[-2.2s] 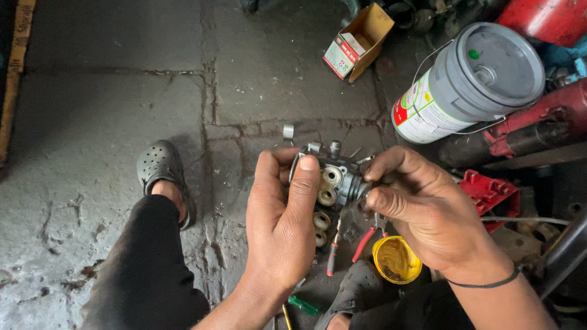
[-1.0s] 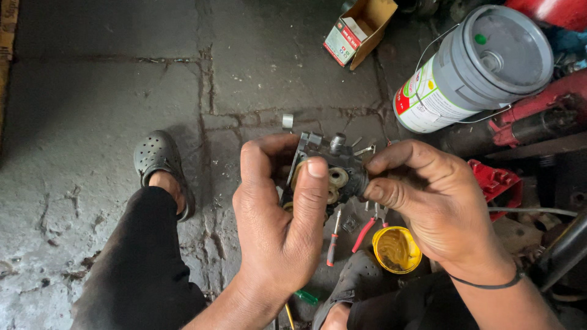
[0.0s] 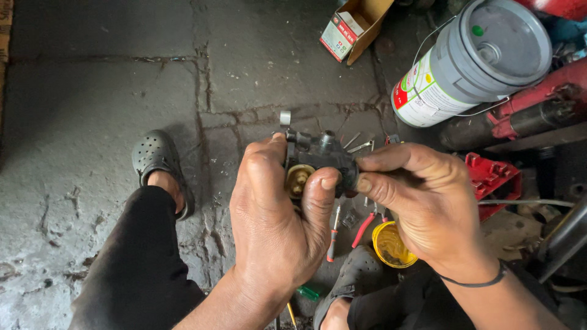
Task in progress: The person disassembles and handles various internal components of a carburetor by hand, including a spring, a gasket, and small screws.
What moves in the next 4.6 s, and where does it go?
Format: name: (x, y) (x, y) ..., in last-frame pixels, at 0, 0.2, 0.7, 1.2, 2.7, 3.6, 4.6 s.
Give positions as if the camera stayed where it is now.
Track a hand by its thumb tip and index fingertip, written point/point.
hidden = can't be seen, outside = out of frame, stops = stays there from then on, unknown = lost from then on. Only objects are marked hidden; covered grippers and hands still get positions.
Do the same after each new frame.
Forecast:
dark grey carburetor body with cream valve inserts: (316, 174) (320, 173) (316, 167) (316, 176) (313, 176) (316, 192) (328, 199)
left hand: (337, 173)/(282, 144) (341, 178)/(284, 142) (323, 159)/(280, 136) (310, 156)/(292, 144) (290, 143)/(300, 146) (295, 140)/(301, 168) (310, 147)/(347, 178)
right hand: (365, 182)/(368, 164) (370, 177)/(363, 164) (374, 174)/(365, 160) (360, 190)/(370, 160) (373, 173)/(368, 160) (356, 169)/(357, 152) (359, 156)/(360, 148)

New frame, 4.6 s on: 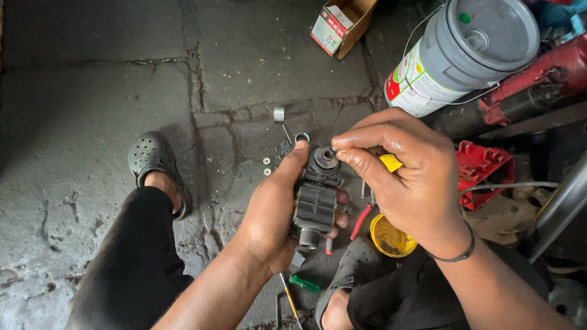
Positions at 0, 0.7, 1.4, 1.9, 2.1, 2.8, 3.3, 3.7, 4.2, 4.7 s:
dark grey carburetor body with cream valve inserts: (317, 194) (317, 195) (314, 193) (313, 193) (312, 195) (311, 197) (306, 173) (309, 174) (313, 167) (306, 164)
small round black rubber gasket: hidden hidden hidden hidden (335, 152) (342, 151) (345, 149) (363, 173) (359, 177) (342, 174)
left hand: (297, 143)/(336, 173) (299, 141)/(318, 164) (296, 137)/(326, 161) (294, 137)/(322, 158) (319, 147)/(318, 155) (323, 155)/(320, 160) (335, 166)/(310, 155) (354, 196)/(306, 142) (358, 202)/(309, 137) (336, 191)/(295, 135)
right hand: (344, 150)/(345, 142) (340, 153)/(339, 146) (350, 150)/(344, 144) (343, 154)/(334, 148) (347, 150)/(345, 146) (355, 149)/(346, 140) (358, 148)/(353, 138) (371, 180)/(351, 129) (366, 184)/(346, 135) (354, 179)/(347, 135)

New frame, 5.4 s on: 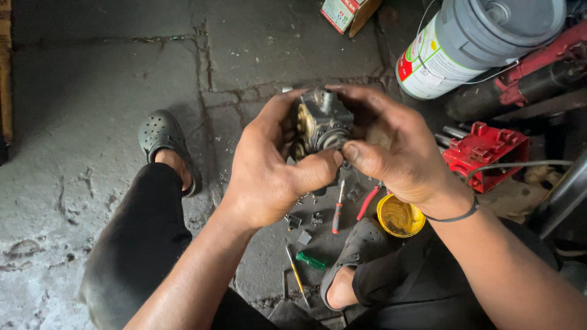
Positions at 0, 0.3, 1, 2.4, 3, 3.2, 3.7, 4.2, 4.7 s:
dark grey carburetor body with cream valve inserts: (323, 136) (321, 139) (324, 141) (331, 135) (319, 133) (324, 128) (321, 122) stops
small round black rubber gasket: (338, 147) (336, 143) (339, 132) (347, 145) (342, 117) (350, 101) (352, 95) stops
left hand: (334, 161)/(317, 101) (333, 158)/(307, 97) (337, 145)/(322, 90) (344, 161)/(326, 91) (331, 131)/(300, 97) (322, 139)/(301, 90) (311, 127)/(293, 80) stops
right hand: (350, 151)/(333, 92) (346, 153)/(332, 99) (353, 142)/(331, 94) (356, 160)/(343, 96) (352, 122)/(359, 76) (363, 105)/(363, 89) (364, 103)/(363, 86) (363, 109)/(365, 90) (364, 107)/(365, 93)

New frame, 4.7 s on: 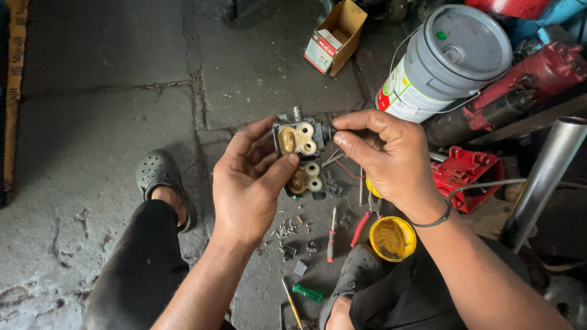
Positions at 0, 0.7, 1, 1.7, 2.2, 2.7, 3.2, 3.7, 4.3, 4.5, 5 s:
dark grey carburetor body with cream valve inserts: (301, 156) (302, 153) (299, 155) (294, 170) (293, 171) (289, 176) (293, 184) (282, 176) (288, 175) (290, 171) (309, 171)
small round black rubber gasket: (330, 132) (330, 126) (328, 130) (306, 152) (307, 153) (296, 155) hidden hidden hidden hidden (303, 147)
left hand: (293, 158)/(274, 120) (291, 156)/(272, 118) (288, 156)/(271, 119) (303, 156)/(287, 137) (301, 155)/(287, 137) (294, 155)/(283, 140) (272, 152)/(314, 159) (242, 147)/(305, 141) (256, 145)/(308, 144) (264, 142)/(305, 142) (300, 153)/(304, 127)
right hand: (339, 139)/(338, 127) (336, 132)/(341, 115) (336, 135)/(338, 128) (317, 153)/(313, 143) (320, 155)/(309, 144) (315, 157)/(305, 149) (335, 135)/(330, 126) (338, 137)/(334, 128) (334, 141)/(330, 134) (326, 145)/(322, 121) (319, 147)/(316, 117)

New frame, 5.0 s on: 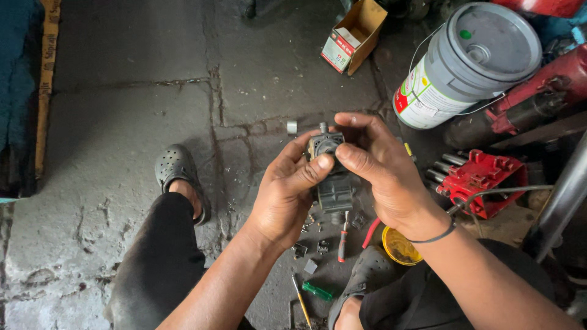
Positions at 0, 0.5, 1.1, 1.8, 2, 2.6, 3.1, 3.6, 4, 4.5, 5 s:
dark grey carburetor body with cream valve inserts: (332, 174) (334, 170) (313, 158) (318, 159) (325, 151) (315, 155) (351, 158) (341, 138) (338, 135) (340, 137) (342, 156)
small round black rubber gasket: (327, 150) (335, 144) (324, 132) (347, 136) (353, 132) hidden hidden hidden (371, 121) (370, 125) (371, 127)
left hand: (324, 157)/(327, 131) (326, 154)/(330, 134) (315, 146)/(300, 128) (300, 151)/(289, 116) (311, 155)/(297, 115) (342, 169)/(299, 117) (364, 187)/(345, 144) (335, 174)/(314, 126) (328, 172)/(341, 148) (329, 175)/(296, 122) (327, 166)/(290, 122)
right hand: (344, 151)/(340, 121) (352, 141)/(340, 126) (353, 147)/(358, 108) (355, 143)/(355, 131) (363, 138)/(360, 125) (358, 146)/(346, 141) (369, 141)/(353, 136) (382, 131)/(370, 113) (386, 130)/(378, 110) (381, 134)/(377, 116) (382, 133)/(375, 117)

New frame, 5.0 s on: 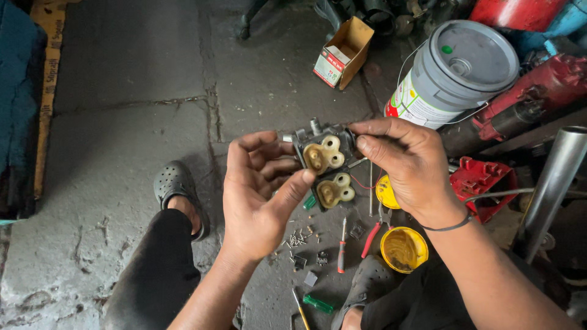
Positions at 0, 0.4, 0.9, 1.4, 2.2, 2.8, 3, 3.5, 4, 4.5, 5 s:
dark grey carburetor body with cream valve inserts: (326, 167) (325, 171) (305, 145) (304, 146) (281, 165) (298, 180) (293, 179) (290, 177) (275, 169) (268, 172) (279, 164)
small round black rubber gasket: (352, 138) (350, 142) (336, 152) (335, 155) (305, 170) (309, 158) (298, 154) hidden hidden hidden hidden
small black plastic cap piece: (322, 258) (322, 258) (322, 258) (322, 258) (322, 258) (322, 258) (322, 258) (322, 258) (319, 232) (317, 219) (289, 214)
left hand: (309, 178)/(275, 137) (294, 162)/(287, 140) (264, 150)/(312, 178) (274, 146)/(290, 173) (233, 138)/(271, 149) (313, 162)/(316, 169) (302, 159)/(310, 165) (273, 144)/(288, 145) (244, 133)/(275, 135) (234, 137)/(270, 137) (251, 130)/(278, 128)
right hand: (363, 144)/(356, 129) (360, 146)/(354, 135) (347, 155)/(341, 146) (344, 159)/(340, 148) (312, 178)/(324, 172) (323, 160)/(329, 154) (325, 157)/(323, 153) (313, 206)/(315, 204) (326, 254)/(319, 242) (324, 224)/(333, 213) (323, 174)/(329, 155)

